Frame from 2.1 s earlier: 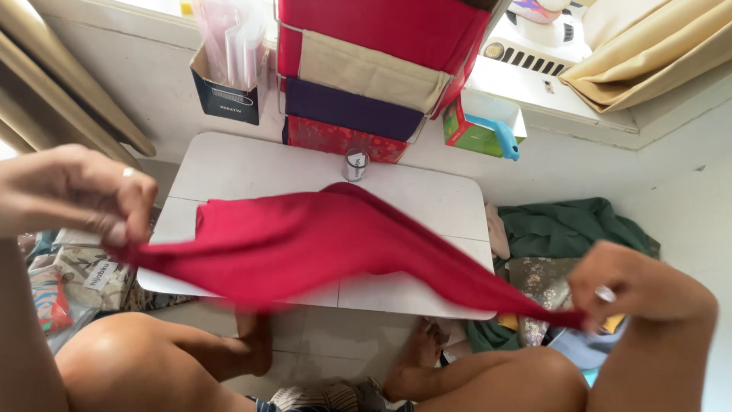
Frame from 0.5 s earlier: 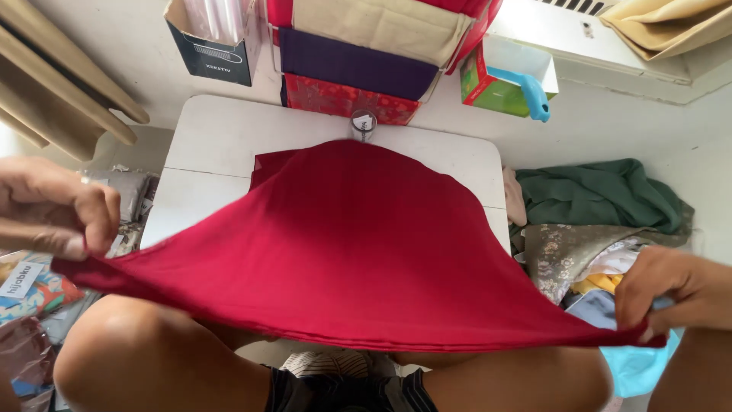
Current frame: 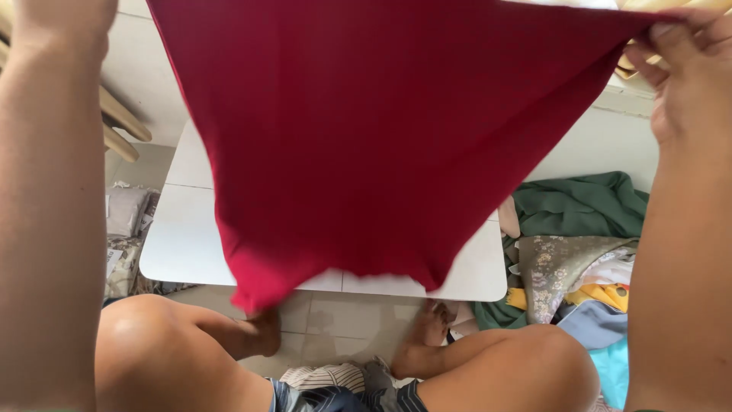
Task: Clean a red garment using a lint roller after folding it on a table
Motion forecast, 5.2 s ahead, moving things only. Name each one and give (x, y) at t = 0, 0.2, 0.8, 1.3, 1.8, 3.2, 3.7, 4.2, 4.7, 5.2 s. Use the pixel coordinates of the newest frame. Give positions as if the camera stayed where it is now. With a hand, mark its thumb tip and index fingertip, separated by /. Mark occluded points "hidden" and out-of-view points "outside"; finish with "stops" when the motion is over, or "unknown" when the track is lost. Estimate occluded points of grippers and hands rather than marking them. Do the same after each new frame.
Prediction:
dark red garment: (372, 132) (366, 149) (342, 217) (340, 234) (336, 232) (345, 210) (336, 212) stops
blue-handled lint roller: (511, 102) (511, 102) (511, 102) (511, 102) (511, 102) (511, 102) (511, 102) (516, 106) (505, 80) (452, 222)

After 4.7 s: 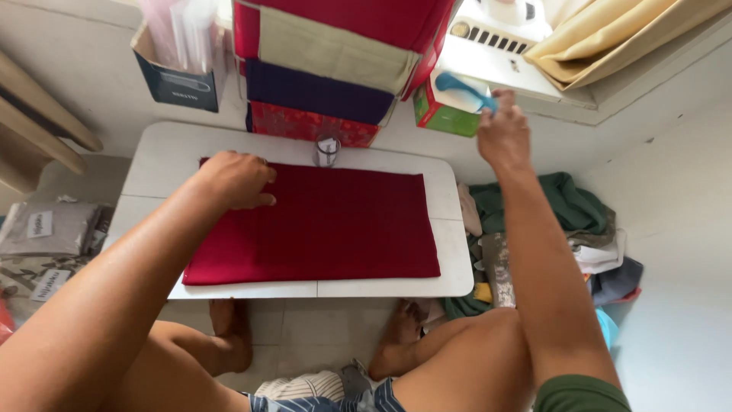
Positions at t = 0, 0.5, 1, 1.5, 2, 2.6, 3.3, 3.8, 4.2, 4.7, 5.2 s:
blue-handled lint roller: (463, 92) (422, 224) (412, 219) (412, 230) (407, 223) (346, 239) (413, 233) (292, 257) (190, 259) (377, 233) (221, 224)
left hand: (272, 202)/(265, 184) (245, 243)/(252, 206) (234, 247)/(245, 197) (209, 247)/(211, 223) (185, 268)/(194, 264) (186, 272)/(201, 263) (188, 275)/(196, 263) (204, 233)/(194, 214) (186, 226)/(189, 214) (181, 229)/(182, 218) (187, 210)/(200, 202)
right hand: (486, 115)/(492, 99) (437, 237)/(439, 222) (431, 220)/(432, 216) (432, 234)/(432, 231) (424, 239)/(425, 227) (381, 243)/(363, 234) (449, 243)/(429, 229) (319, 257)/(299, 251) (218, 258)/(193, 250) (400, 229)/(383, 223) (247, 225)/(228, 216)

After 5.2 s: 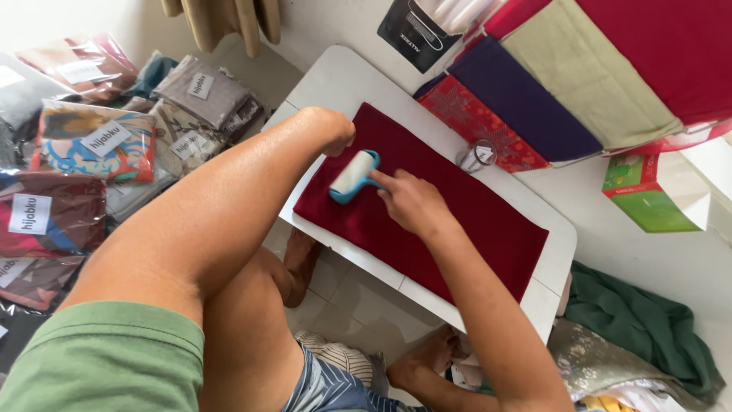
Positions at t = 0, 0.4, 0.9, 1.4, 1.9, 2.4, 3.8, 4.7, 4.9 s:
blue-handled lint roller: (357, 177) (410, 190) (386, 141) (417, 164) (546, 259) (526, 247) (527, 266) (494, 300) (477, 275)
left hand: (333, 147)/(344, 144) (324, 148)/(334, 148) (318, 154)/(326, 151) (315, 179)/(313, 166) (318, 171)/(321, 155) (343, 176)/(356, 154) (341, 176)/(355, 160) (346, 233)/(342, 220) (345, 241)/(337, 227)
right hand: (384, 195)/(370, 175) (437, 206)/(427, 188) (411, 156)/(401, 142) (444, 180)/(433, 161) (572, 271)/(560, 250) (541, 266)/(542, 254) (541, 289)/(539, 271) (532, 293)/(524, 293) (515, 265)/(504, 263)

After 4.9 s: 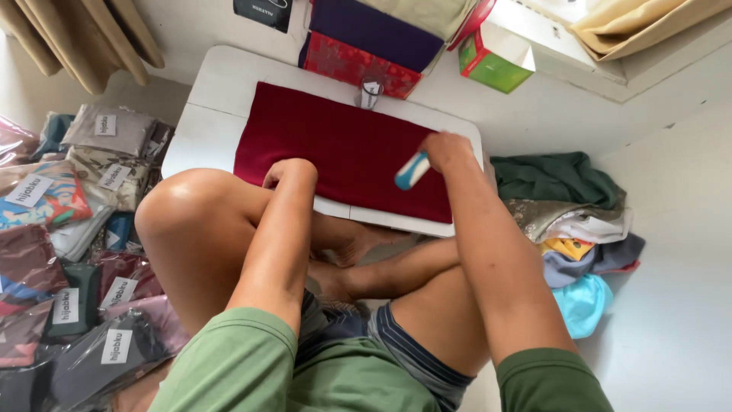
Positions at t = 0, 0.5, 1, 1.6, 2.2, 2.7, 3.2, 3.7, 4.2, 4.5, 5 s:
blue-handled lint roller: (413, 171) (369, 135) (410, 182) (417, 180) (441, 183) (456, 141) (439, 142) (436, 139) (425, 141) (459, 173) (452, 123)
left hand: (301, 194)/(291, 189) (298, 181)/(295, 177) (294, 182)/(294, 178) (280, 166)/(280, 161) (279, 167)/(281, 149) (285, 170)/(284, 150) (325, 153)/(318, 130) (445, 130)/(442, 108) (428, 132)/(426, 107) (324, 144)/(314, 122) (303, 159)/(294, 140)
right hand: (434, 147)/(429, 152) (398, 130)/(383, 126) (433, 183)/(419, 173) (443, 184)/(428, 173) (457, 194)/(454, 187) (463, 152)/(461, 144) (451, 170)/(457, 149) (452, 184)/(459, 162) (440, 187)/(449, 162) (466, 191)/(470, 179) (454, 140)/(459, 130)

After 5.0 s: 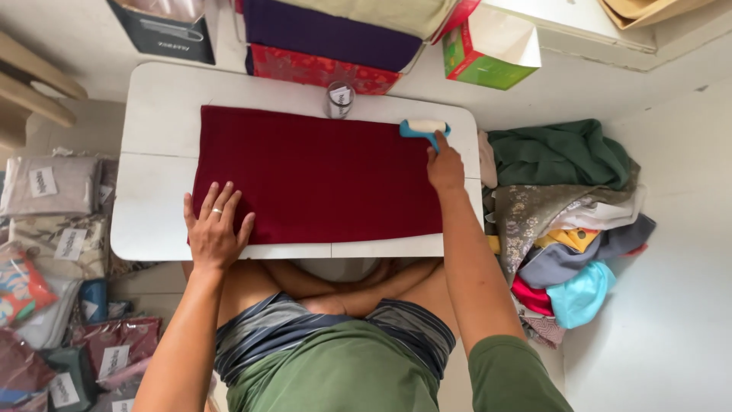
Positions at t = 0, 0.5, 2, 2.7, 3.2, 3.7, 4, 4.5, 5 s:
blue-handled lint roller: (426, 130) (435, 239) (410, 211) (367, 180) (212, 150) (244, 137) (227, 139) (419, 150) (438, 196)
left hand: (254, 214)/(239, 194) (240, 210)/(229, 199) (214, 214)/(205, 188) (215, 212)/(192, 186) (212, 214)/(212, 202) (216, 214)/(213, 199) (216, 213)/(213, 200) (215, 214)/(214, 202) (210, 218)/(205, 195)
right hand: (429, 152)/(435, 136) (446, 257)/(448, 240) (436, 222)/(422, 202) (392, 184)/(378, 167) (241, 158)/(224, 134) (272, 135)/(255, 124) (264, 139)/(244, 125) (446, 153)/(436, 141) (444, 211)/(447, 196)

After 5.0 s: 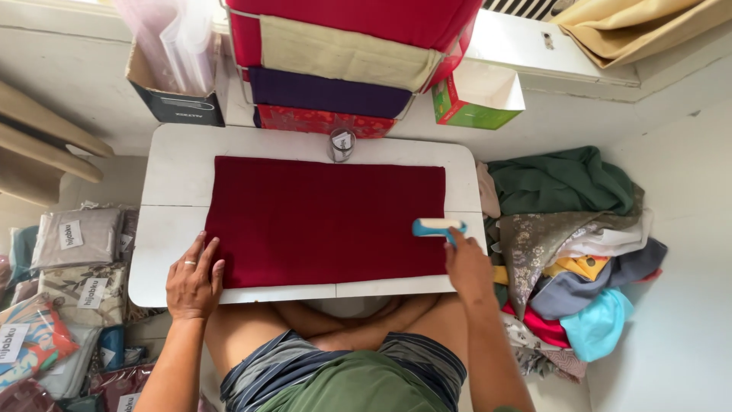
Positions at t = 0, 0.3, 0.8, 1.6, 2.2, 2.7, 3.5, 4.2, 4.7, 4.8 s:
blue-handled lint roller: (439, 229) (432, 177) (439, 223) (398, 260) (225, 247) (411, 236) (443, 227) (403, 219) (378, 200) (351, 195)
left hand: (221, 261)/(216, 239) (226, 259)/(212, 236) (226, 258)/(203, 238) (220, 260)/(201, 241) (195, 254)/(194, 231) (233, 261)/(223, 235) (296, 244)/(270, 208) (266, 225)/(252, 186) (255, 230)/(238, 184) (255, 229)/(238, 184)
right hand: (445, 244)/(447, 229) (435, 194)/(439, 180) (444, 247)/(447, 230) (423, 269)/(408, 256) (255, 255)/(238, 245) (437, 241)/(420, 231) (468, 231)/(454, 220) (428, 223)/(413, 213) (401, 200)/(387, 192) (374, 196)/(361, 189)

